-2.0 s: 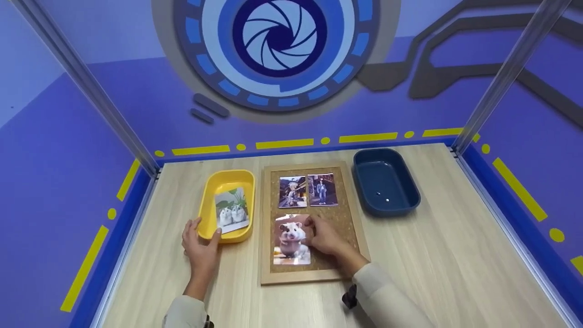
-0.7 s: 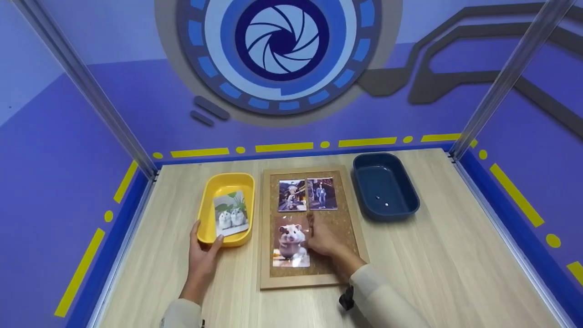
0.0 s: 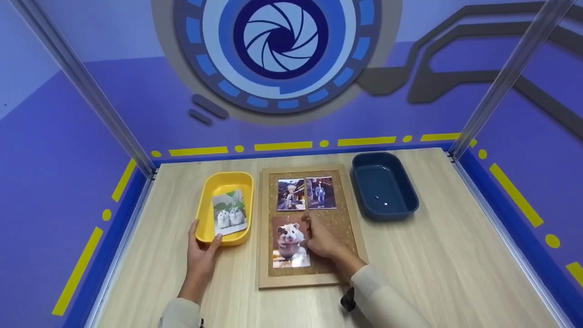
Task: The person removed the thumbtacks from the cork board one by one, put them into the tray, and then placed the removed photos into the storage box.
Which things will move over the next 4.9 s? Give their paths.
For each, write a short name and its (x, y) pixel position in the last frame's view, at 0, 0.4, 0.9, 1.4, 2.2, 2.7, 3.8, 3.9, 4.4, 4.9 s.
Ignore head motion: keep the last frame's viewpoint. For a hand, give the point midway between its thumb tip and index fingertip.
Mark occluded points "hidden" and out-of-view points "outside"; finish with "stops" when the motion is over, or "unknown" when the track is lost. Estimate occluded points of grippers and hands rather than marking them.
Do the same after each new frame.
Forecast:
brown hamster photo: (291, 241) (291, 241) (291, 241) (290, 242) (292, 238) (286, 233) (263, 221) (260, 219) (248, 213) (238, 208)
right hand: (305, 235) (304, 236) (304, 235) (303, 236) (306, 230) (298, 223) (277, 209) (275, 209) (265, 207) (256, 207)

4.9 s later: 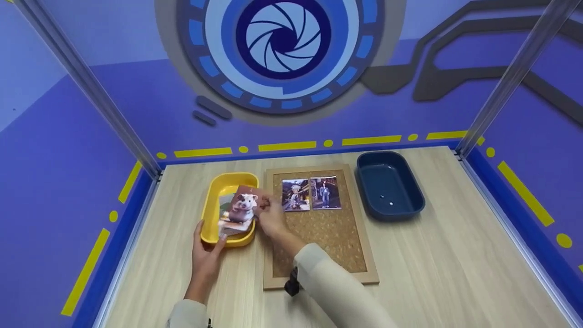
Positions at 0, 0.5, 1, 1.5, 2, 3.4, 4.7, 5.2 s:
right hand: (260, 207) (258, 207) (256, 203) (248, 206) (253, 203) (358, 211) (353, 219) (351, 217)

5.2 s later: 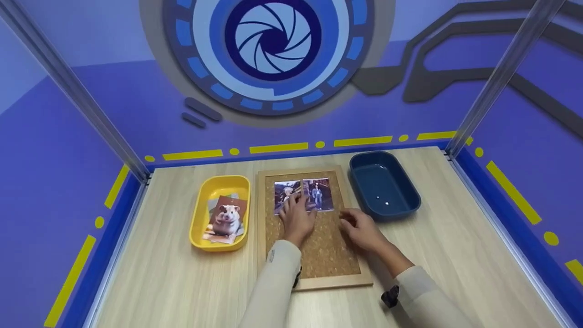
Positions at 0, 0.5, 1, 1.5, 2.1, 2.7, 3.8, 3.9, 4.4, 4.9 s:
right hand: (343, 219) (339, 213) (332, 201) (324, 194) (322, 190) stops

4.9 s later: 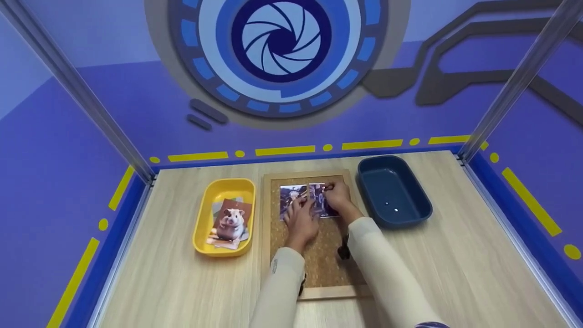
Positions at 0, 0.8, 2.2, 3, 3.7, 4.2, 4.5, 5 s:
small thumbtack: (323, 186) (324, 186) (324, 186) (325, 187) (330, 186) (354, 185) (383, 187) (398, 194)
right hand: (328, 193) (328, 192) (329, 193) (329, 193) (333, 191) (360, 191) (386, 191) (402, 200)

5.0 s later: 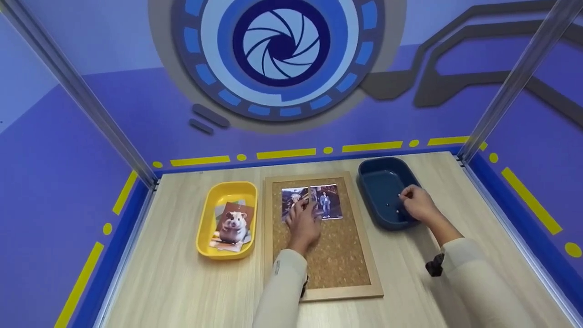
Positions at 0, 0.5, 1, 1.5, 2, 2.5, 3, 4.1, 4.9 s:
right hand: (403, 201) (401, 207) (402, 206) (401, 200) (382, 189) (355, 207) (340, 210) (339, 206) (342, 205)

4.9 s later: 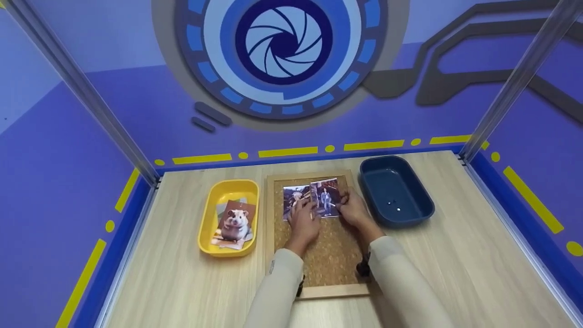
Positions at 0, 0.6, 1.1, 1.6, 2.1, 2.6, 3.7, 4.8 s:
left hand: (321, 212) (303, 215) (230, 229) (220, 236) stops

